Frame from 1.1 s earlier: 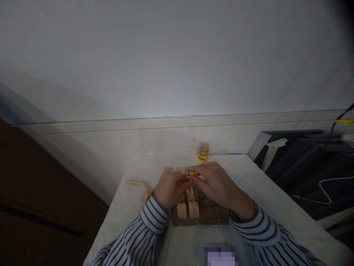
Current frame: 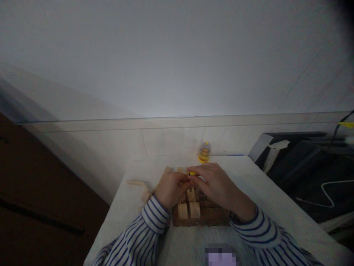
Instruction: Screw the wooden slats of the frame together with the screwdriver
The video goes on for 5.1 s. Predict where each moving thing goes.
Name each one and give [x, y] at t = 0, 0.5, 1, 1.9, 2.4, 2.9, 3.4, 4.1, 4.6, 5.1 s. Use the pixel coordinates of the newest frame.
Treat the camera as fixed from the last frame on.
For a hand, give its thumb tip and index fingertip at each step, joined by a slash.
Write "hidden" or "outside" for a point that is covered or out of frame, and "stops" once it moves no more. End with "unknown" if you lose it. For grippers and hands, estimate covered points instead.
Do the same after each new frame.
yellow and black screwdriver: [192, 177] [194, 175] [196, 175] [203, 188] [211, 223] [205, 248] [202, 246] stops
wooden frame with two parallel slats: [188, 197] [188, 197] [188, 197] [188, 197] [188, 197] [188, 197] [188, 197] [187, 195] [186, 192] [188, 189]
brown printed cardboard box: [205, 211] [205, 211] [205, 211] [205, 211] [205, 211] [205, 211] [203, 208] [202, 205] [201, 200] [198, 196]
left hand: [192, 183]/[192, 184] [192, 184]/[196, 180] [189, 179]/[189, 177] [171, 188]/[174, 185] [155, 230]/[158, 223] [161, 235]/[164, 229] [176, 236]/[179, 224] [177, 219]/[184, 210] [183, 173]/[180, 168] [175, 172]/[171, 172]
right hand: [190, 177]/[186, 173] [192, 175]/[189, 168] [197, 172]/[192, 166] [209, 180]/[203, 170] [228, 213]/[219, 200] [221, 243]/[214, 234] [221, 247]/[213, 238] [202, 227]/[197, 216] [193, 221]/[196, 224] [205, 211]/[204, 209]

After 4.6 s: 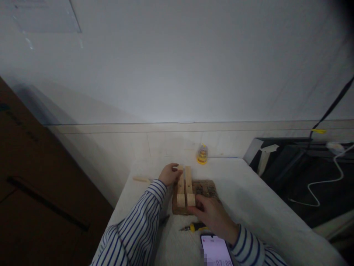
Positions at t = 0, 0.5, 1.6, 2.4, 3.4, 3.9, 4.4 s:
brown printed cardboard box: [198, 194] [195, 190] [186, 185] [187, 184] [187, 181] stops
left hand: [183, 171]/[180, 166] [175, 168]/[172, 168] [173, 192]/[169, 189] [173, 191]/[168, 189] [171, 198]/[166, 187] stops
right hand: [190, 207]/[192, 210] [200, 199]/[199, 199] [203, 182]/[196, 177] [202, 182]/[197, 179] [205, 188]/[198, 180] stops

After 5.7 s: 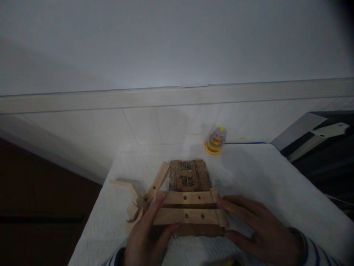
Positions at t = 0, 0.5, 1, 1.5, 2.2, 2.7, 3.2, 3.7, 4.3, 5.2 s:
wooden frame with two parallel slats: [189, 207] [189, 207] [188, 207] [188, 207] [188, 207] [188, 207] [189, 210] [189, 218] stops
left hand: [170, 224]/[162, 199] [172, 225]/[169, 212] unknown
right hand: [229, 227]/[220, 203] [226, 222]/[214, 202] [226, 222]/[214, 205] [226, 222]/[214, 204] [226, 225]/[216, 196] [227, 223]/[216, 197] [226, 227]/[216, 198] [251, 265]/[235, 250] outside outside

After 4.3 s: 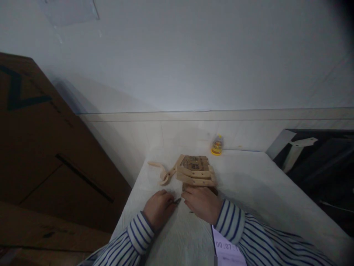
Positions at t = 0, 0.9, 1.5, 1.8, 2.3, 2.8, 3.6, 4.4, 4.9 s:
small dark screw: hidden [179, 197] [192, 179] [198, 170] hidden hidden hidden hidden hidden
left hand: [173, 205]/[175, 204] [177, 202]/[180, 198] [196, 191]/[199, 189] [194, 175]/[197, 173] [192, 168]/[192, 169] [192, 170]/[192, 172] [191, 168]/[192, 172] [192, 173]/[192, 173] [192, 172]/[193, 173]
right hand: [188, 200]/[185, 201] [183, 200]/[183, 202] [197, 189]/[194, 191] [204, 171]/[203, 173] [205, 167]/[204, 169] [203, 169]/[202, 170] [203, 168]/[202, 169] [204, 168]/[204, 170] [204, 169]/[205, 171]

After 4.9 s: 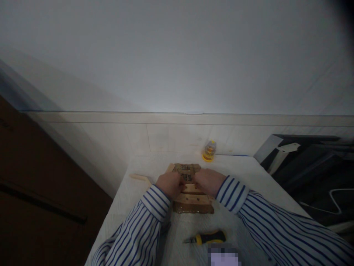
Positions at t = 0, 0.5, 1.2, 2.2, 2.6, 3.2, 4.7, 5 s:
yellow and black screwdriver: [205, 239] [205, 239] [205, 239] [205, 239] [205, 239] [204, 236] [205, 178] [204, 177]
small dark screw: hidden hidden hidden [186, 185] hidden hidden [194, 187] [194, 187]
left hand: [184, 188]/[184, 188] [184, 187]/[183, 188] [183, 183]/[181, 188] [184, 182]/[184, 184] [180, 175]/[182, 174] [176, 195]/[178, 192] [197, 188]/[194, 189] [197, 188]/[193, 188]
right hand: [198, 184]/[198, 185] [197, 183]/[197, 184] [197, 183]/[197, 184] [210, 172]/[206, 172] [233, 231]/[225, 224] [227, 245]/[219, 241] [213, 177]/[206, 168] [211, 176]/[205, 167]

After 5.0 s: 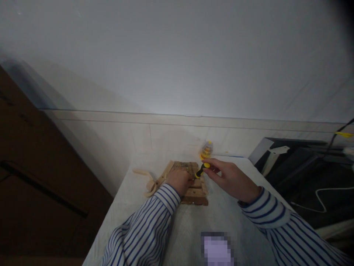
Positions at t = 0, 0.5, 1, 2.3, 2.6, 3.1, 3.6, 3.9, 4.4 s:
right hand: [206, 170]/[201, 163] [205, 169]/[199, 162] [205, 169]/[199, 162] [197, 166]/[195, 165] stops

